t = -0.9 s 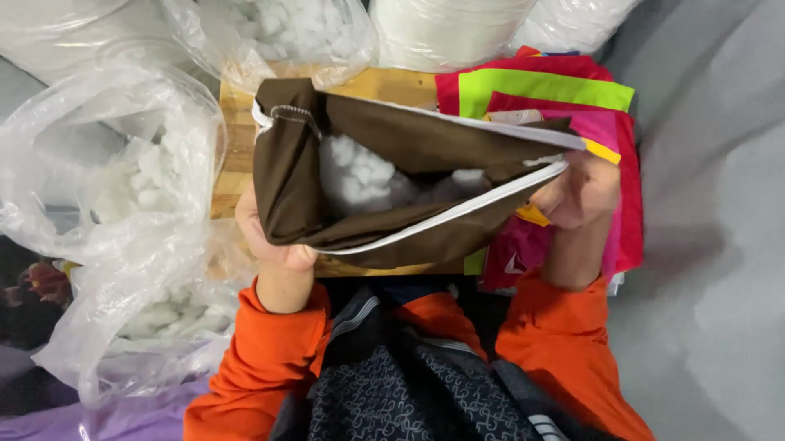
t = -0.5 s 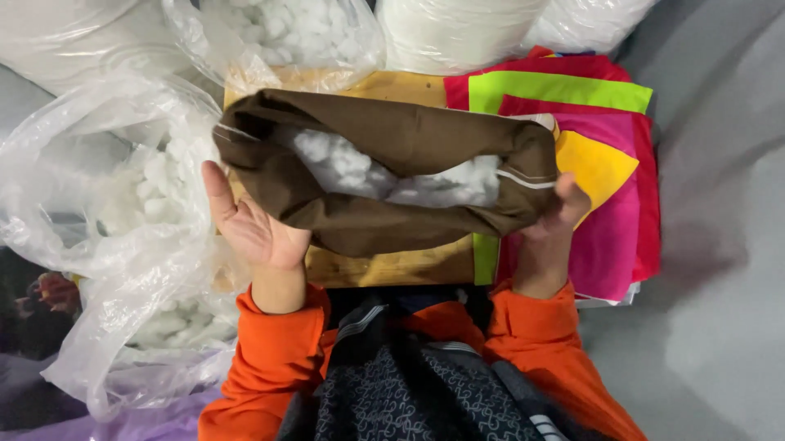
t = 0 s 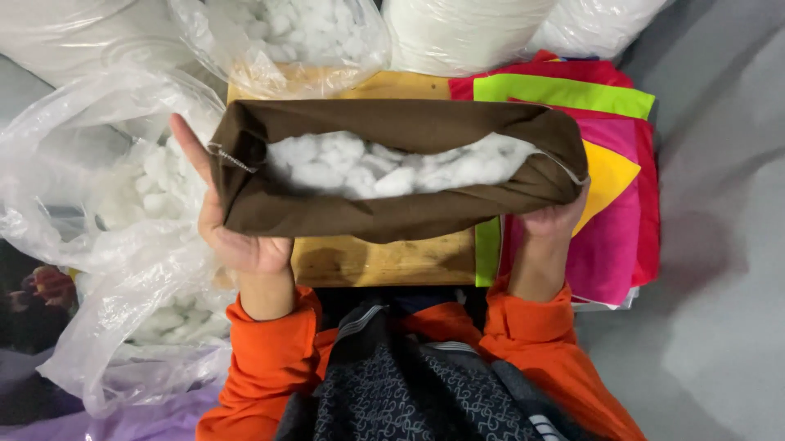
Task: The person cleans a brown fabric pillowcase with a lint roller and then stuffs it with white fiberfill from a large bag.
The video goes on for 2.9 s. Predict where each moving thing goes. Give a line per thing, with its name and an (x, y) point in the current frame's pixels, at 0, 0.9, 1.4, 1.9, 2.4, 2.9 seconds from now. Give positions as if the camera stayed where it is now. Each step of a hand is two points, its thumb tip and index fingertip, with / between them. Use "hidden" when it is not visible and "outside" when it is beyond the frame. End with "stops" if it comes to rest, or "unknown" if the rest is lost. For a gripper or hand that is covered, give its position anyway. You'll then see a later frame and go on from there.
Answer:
brown fabric pillowcase: (395, 169) (390, 192) (410, 196) (399, 195) (395, 198) (398, 203)
clump of white fiberfill: (392, 168) (390, 181) (401, 203) (391, 187) (401, 196) (398, 196)
left hand: (207, 173)/(193, 129) (245, 175)/(265, 147) (315, 216)/(286, 152) (344, 246)/(318, 215) (386, 212)/(388, 165) (388, 223)/(377, 203)
right hand: (567, 143)/(532, 129) (548, 134)/(521, 139) (443, 216)/(436, 215) (405, 189)/(405, 197) (428, 242)/(405, 199) (408, 234)/(401, 232)

